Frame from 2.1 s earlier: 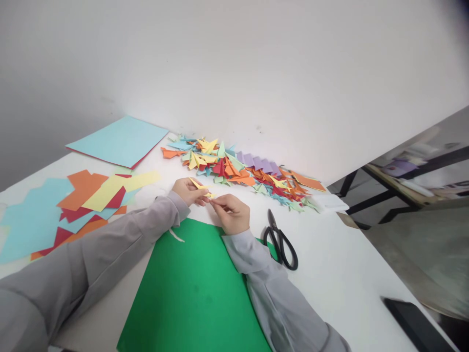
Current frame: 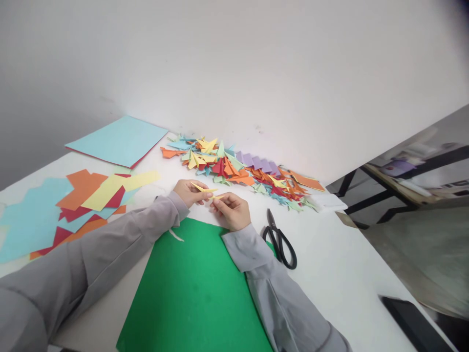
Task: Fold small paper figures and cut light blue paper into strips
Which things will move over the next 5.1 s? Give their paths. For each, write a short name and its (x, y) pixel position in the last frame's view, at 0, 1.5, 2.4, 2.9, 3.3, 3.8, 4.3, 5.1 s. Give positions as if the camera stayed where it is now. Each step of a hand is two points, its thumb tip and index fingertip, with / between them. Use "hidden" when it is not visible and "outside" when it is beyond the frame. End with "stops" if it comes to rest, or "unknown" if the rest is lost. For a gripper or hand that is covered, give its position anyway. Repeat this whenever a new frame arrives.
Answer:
right hand: (212, 200)/(215, 202) (218, 194)/(218, 199) (215, 199)/(215, 193) (212, 199)/(214, 194) (211, 199)/(213, 196) stops

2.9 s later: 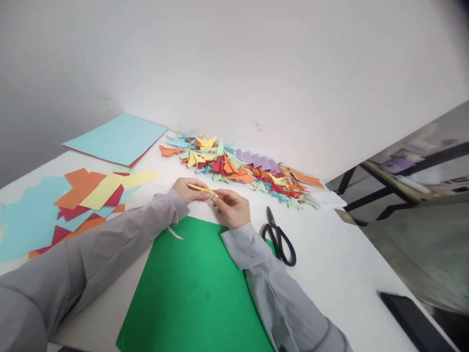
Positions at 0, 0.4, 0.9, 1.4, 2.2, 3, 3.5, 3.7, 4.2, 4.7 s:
right hand: (211, 197)/(213, 192) (211, 197)/(212, 194) (211, 197)/(213, 196) (211, 197)/(214, 198) (212, 197)/(214, 197) (222, 190)/(222, 189) (219, 193)/(219, 188) (219, 195)/(219, 189) (220, 190)/(218, 190) (220, 192)/(223, 188)

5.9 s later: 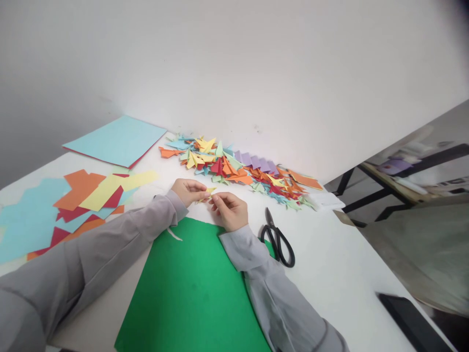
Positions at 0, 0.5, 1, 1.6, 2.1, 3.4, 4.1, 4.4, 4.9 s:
small yellow folded paper figure: (210, 193) (209, 194) (210, 195) (214, 192) (216, 188) (204, 187) (201, 184) (204, 186) (207, 187)
black scissors: (274, 235) (274, 235) (274, 235) (274, 235) (274, 235) (264, 229) (229, 235) (230, 222) (228, 218)
left hand: (213, 195)/(206, 191) (214, 201)/(207, 193) (214, 197)/(204, 193) (212, 195)/(211, 189) (213, 188)/(208, 185) (205, 181)/(204, 181) (197, 181)/(202, 180) (201, 183)/(206, 182) (203, 184)/(209, 182)
right hand: (213, 196)/(211, 198) (213, 197)/(212, 201) (221, 193)/(215, 202) (217, 196)/(214, 200) (217, 198)/(212, 203) (265, 232)/(267, 225) (249, 230)/(216, 214) (242, 213)/(211, 204) (238, 208)/(209, 206)

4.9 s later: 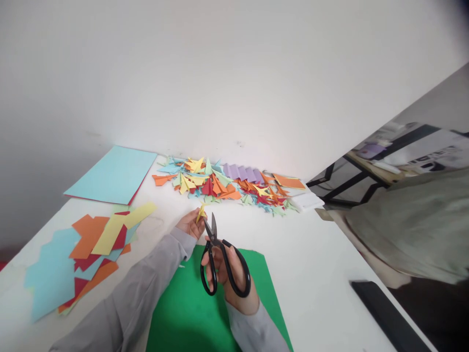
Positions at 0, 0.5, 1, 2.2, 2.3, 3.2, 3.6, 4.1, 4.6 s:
small yellow folded paper figure: (202, 213) (203, 214) (204, 215) (206, 221) (206, 222) (202, 224) stops
black scissors: (220, 253) (222, 255) (224, 256) (221, 281) (221, 282) (219, 288) stops
left hand: (198, 210)/(202, 210) (200, 210)/(202, 210) (202, 212)/(203, 212) (206, 226)/(203, 219) (204, 226)/(203, 218) (200, 229)/(200, 219) stops
right hand: (226, 245)/(204, 241) (229, 245)/(206, 236) (229, 246)/(207, 240) (211, 271)/(206, 259) (212, 270)/(205, 259) (206, 274)/(200, 262) (205, 276)/(200, 265) stops

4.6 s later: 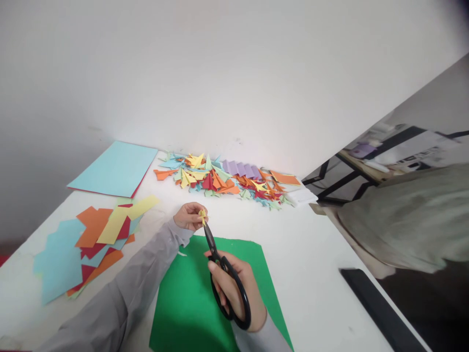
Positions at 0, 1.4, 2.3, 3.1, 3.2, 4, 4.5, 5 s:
right hand: (209, 260)/(203, 253) (207, 259)/(203, 253) (227, 256)/(202, 251) (212, 255)/(203, 254) (212, 255)/(204, 254) (211, 258)/(204, 257) (209, 260)/(204, 257) (240, 268)/(212, 251)

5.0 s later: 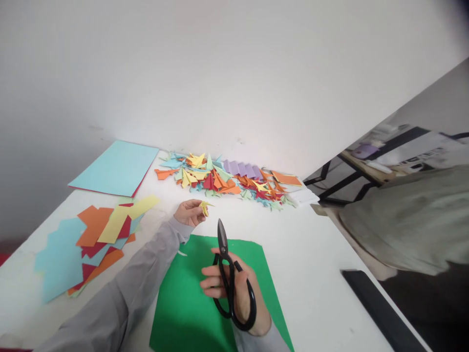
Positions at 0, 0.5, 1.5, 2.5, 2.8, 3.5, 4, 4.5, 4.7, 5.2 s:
black scissors: (229, 271) (218, 258) (219, 252) (220, 256) stops
left hand: (201, 211)/(202, 204) (205, 204)/(205, 203) (208, 211)/(207, 206) (211, 213)/(209, 208) stops
right hand: (242, 268)/(213, 251) (227, 247)/(204, 239) (224, 236)/(204, 237) (217, 240)/(205, 242) (218, 240)/(206, 241) (218, 242)/(205, 245) (218, 242)/(205, 246) (217, 243)/(206, 243) (222, 244)/(206, 243) (224, 246)/(205, 241)

